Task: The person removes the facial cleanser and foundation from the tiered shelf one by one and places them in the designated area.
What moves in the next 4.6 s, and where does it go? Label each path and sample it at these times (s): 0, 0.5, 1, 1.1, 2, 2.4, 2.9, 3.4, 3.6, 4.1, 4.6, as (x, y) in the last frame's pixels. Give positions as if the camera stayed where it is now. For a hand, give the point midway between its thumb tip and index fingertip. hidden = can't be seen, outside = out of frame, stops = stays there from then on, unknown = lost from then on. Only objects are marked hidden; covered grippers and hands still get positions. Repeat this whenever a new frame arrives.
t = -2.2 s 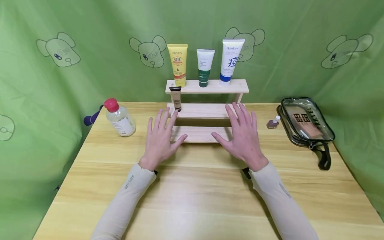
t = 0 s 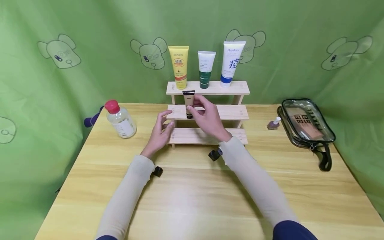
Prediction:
small beige foundation tube with black cap: (189, 104) (220, 110) (240, 120) (245, 121) (256, 131) (251, 134) (249, 135) (248, 131) stops
right hand: (198, 103) (227, 110) (249, 121) (254, 122) (265, 132) (261, 132) (259, 133) (266, 127) (266, 120) (257, 97) (249, 75)

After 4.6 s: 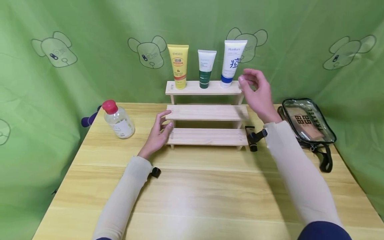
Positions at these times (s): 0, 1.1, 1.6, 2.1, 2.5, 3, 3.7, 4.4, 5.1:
white and blue cleanser tube: (232, 63) (230, 63) (230, 65) (241, 75) (249, 93) (258, 121) (255, 155) (259, 173) (263, 175)
right hand: (250, 75) (241, 56) (240, 60) (250, 70) (258, 88) (268, 115) (265, 146) (267, 163) (272, 162)

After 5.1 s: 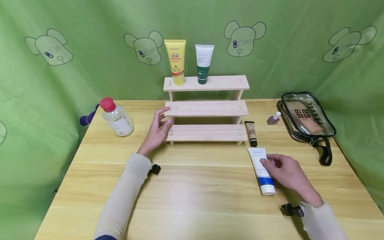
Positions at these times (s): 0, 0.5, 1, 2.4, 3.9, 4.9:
white and green cleanser tube: (203, 64) (203, 64) (203, 64) (203, 64) (211, 66) (250, 86)
right hand: (272, 157) (265, 140) (250, 111) (221, 59) (221, 59) (258, 81)

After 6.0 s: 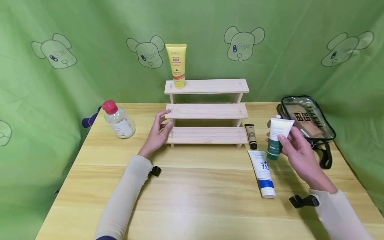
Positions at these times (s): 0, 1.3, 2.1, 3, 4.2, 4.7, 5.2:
white and green cleanser tube: (277, 138) (278, 174) stops
right hand: (286, 129) (288, 158) (285, 145) (233, 105) (194, 60) (188, 59) (188, 58)

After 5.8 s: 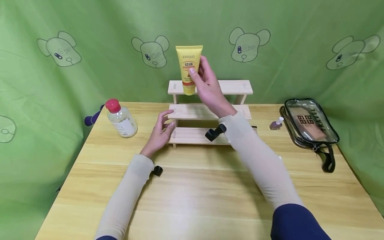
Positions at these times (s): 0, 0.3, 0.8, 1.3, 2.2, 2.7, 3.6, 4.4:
yellow cleanser tube: (189, 70) (200, 75) (225, 86) (255, 100) (284, 132) (295, 153) (294, 167) (293, 172)
right hand: (200, 63) (212, 70) (234, 79) (263, 94) (293, 124) (305, 144) (304, 157) (307, 159)

